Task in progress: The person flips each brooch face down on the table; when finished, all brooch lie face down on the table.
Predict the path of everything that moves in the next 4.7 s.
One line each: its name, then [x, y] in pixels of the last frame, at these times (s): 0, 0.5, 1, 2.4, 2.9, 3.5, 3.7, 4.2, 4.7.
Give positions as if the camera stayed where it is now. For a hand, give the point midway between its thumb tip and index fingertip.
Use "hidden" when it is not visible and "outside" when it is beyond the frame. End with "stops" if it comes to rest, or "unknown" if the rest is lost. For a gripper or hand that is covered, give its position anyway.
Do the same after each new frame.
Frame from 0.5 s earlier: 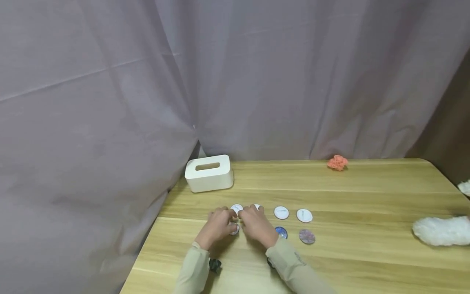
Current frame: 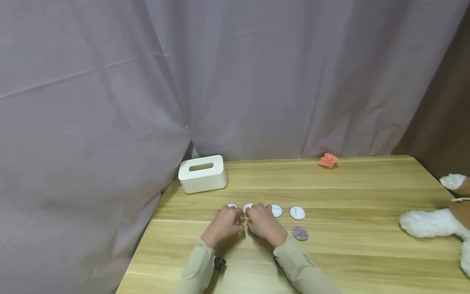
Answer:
left hand: [251, 222] [256, 229] [257, 232] [255, 226] [253, 225] [252, 228] [253, 230] [254, 230] [256, 226]
right hand: [257, 220] [264, 229] [269, 231] [268, 225] [265, 224] stops

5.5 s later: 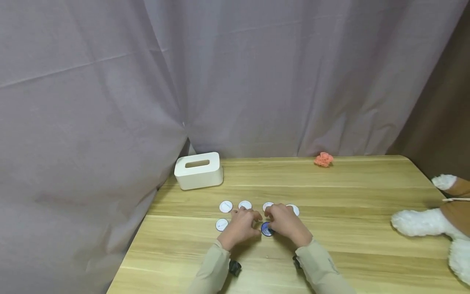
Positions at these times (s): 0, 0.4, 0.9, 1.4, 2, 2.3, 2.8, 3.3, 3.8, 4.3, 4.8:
left hand: [268, 226] [271, 230] [271, 231] [272, 231] [272, 225] [273, 226] [270, 229] [270, 229] [271, 226] [281, 223] [293, 228]
right hand: [274, 221] [281, 229] [285, 229] [284, 230] [285, 226] [283, 224] [281, 227] [280, 230] [280, 227] [289, 223] [300, 226]

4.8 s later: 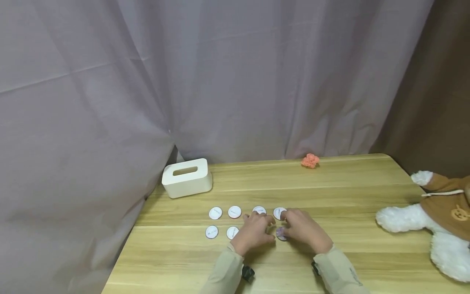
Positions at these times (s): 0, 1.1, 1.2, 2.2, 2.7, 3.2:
right hand: [288, 228] [294, 236] [293, 236] [292, 229] stops

